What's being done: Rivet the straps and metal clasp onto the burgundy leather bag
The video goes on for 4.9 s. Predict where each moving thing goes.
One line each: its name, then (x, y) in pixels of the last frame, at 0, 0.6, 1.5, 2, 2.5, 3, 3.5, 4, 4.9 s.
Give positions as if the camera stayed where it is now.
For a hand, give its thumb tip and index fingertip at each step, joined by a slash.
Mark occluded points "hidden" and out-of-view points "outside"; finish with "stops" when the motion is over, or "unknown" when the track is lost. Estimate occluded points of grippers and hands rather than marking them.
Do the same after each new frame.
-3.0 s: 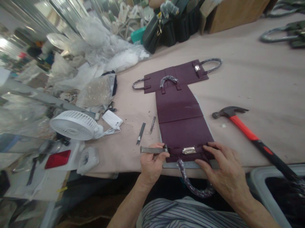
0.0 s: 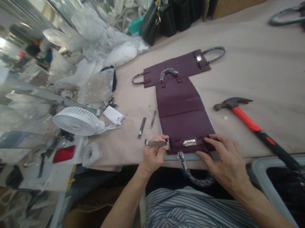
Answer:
two-pronged metal punch: (157, 143) (158, 143) (159, 131) (160, 131) (160, 137) (162, 143) (164, 144) (170, 141) (161, 142)
left hand: (167, 145)/(166, 143) (170, 146)/(171, 142) (168, 138)/(170, 136) (168, 139)/(170, 137) (168, 142)/(170, 140) (170, 145)/(171, 143) (172, 145)/(174, 143) (173, 145)/(175, 142) (171, 145)/(171, 142)
right hand: (199, 149)/(204, 139) (200, 149)/(204, 139) (188, 162)/(180, 154) (179, 158)/(174, 150) (180, 159)/(173, 150) (212, 164)/(206, 154) (251, 148)/(259, 140) unknown

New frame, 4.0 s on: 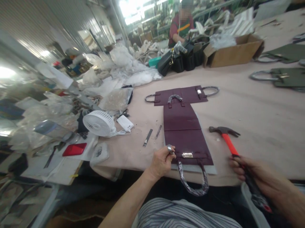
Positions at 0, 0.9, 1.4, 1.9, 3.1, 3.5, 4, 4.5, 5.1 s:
claw hammer with red and black handle: hidden hidden hidden (235, 144) hidden (242, 154) (244, 163) stops
two-pronged metal punch: (171, 150) (164, 150) (164, 148) (171, 148) (174, 148) (172, 149) (169, 155) (171, 144) (191, 146)
left hand: (173, 154)/(175, 151) (171, 154)/(172, 151) (171, 153)/(172, 151) (172, 153)/(175, 150) (174, 154)/(176, 154) (173, 154)/(176, 151) (172, 156)/(175, 154) (182, 150)/(182, 148) (198, 152)/(200, 149)

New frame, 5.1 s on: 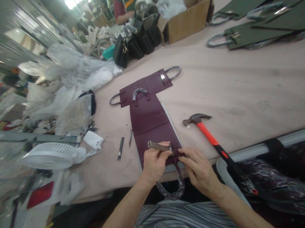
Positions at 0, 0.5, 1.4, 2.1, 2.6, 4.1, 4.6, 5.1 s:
claw hammer with red and black handle: (214, 142) (214, 142) (214, 142) (214, 142) (214, 142) (233, 138) (232, 152) (232, 168)
two-pronged metal punch: (160, 147) (159, 147) (159, 143) (163, 148) (168, 149) (174, 150) (174, 151) (175, 155)
left hand: (168, 150)/(170, 146) (168, 150)/(170, 147) (168, 147)/(169, 143) (169, 150)/(172, 148) (173, 151)/(175, 150) (176, 151)/(177, 152) (176, 151)/(177, 154) (176, 151)/(176, 155)
right hand: (187, 161)/(178, 159) (187, 161)/(179, 159) (190, 166)/(184, 163) (186, 163)/(177, 158) (189, 163)/(177, 156) (224, 143)/(226, 153) unknown

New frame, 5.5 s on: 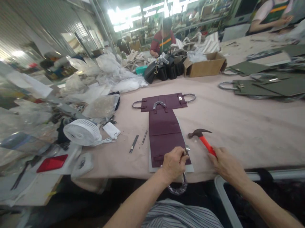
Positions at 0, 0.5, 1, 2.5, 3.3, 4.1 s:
two-pronged metal punch: (186, 150) (150, 133) (120, 142) (121, 145) stops
flat dark metal chisel: (134, 143) (134, 143) (134, 143) (134, 143) (135, 142) (154, 144)
left hand: (186, 156)/(186, 156) (157, 134)/(158, 137) (133, 150)/(134, 148) (155, 160)/(162, 158) (138, 144)/(134, 144) (158, 146)/(155, 142)
right hand: (209, 152)/(209, 151) (185, 158)/(182, 152) (183, 157)/(179, 153) (185, 158)/(177, 155) (185, 156)/(178, 151) (185, 156)/(178, 152)

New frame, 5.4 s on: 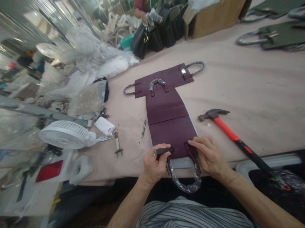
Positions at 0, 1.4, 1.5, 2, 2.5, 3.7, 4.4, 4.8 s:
claw hammer with red and black handle: (235, 138) (234, 137) (233, 138) (282, 144) (221, 177) (240, 141) stops
flat dark metal chisel: (163, 151) (171, 148) (171, 148) (171, 148) (171, 152) (166, 146) stops
left hand: (168, 152)/(167, 148) (173, 150)/(176, 148) (173, 150)/(176, 148) (174, 149)/(175, 148) (174, 149)/(177, 147) (169, 148)/(171, 146) (171, 147)/(174, 146) (172, 146)/(174, 145)
right hand: (197, 148)/(187, 143) (231, 141)/(235, 139) (231, 142)/(236, 141) (245, 157)/(244, 161) (228, 180)/(242, 183) (191, 155)/(181, 153) stops

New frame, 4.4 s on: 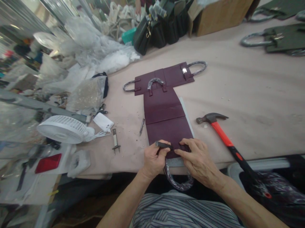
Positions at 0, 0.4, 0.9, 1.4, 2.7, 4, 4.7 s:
flat dark metal chisel: (163, 145) (163, 144) (167, 143) (167, 144) (173, 147) hidden hidden
left hand: (167, 146)/(170, 145) (168, 146)/(170, 145) (169, 146)/(173, 146) (171, 146)/(173, 146) (175, 148)/(176, 147) (132, 130)/(132, 129) (144, 124)/(145, 127)
right hand: (185, 154)/(175, 151) (186, 155)/(175, 152) (186, 155)/(175, 152) (212, 148)/(207, 141) unknown

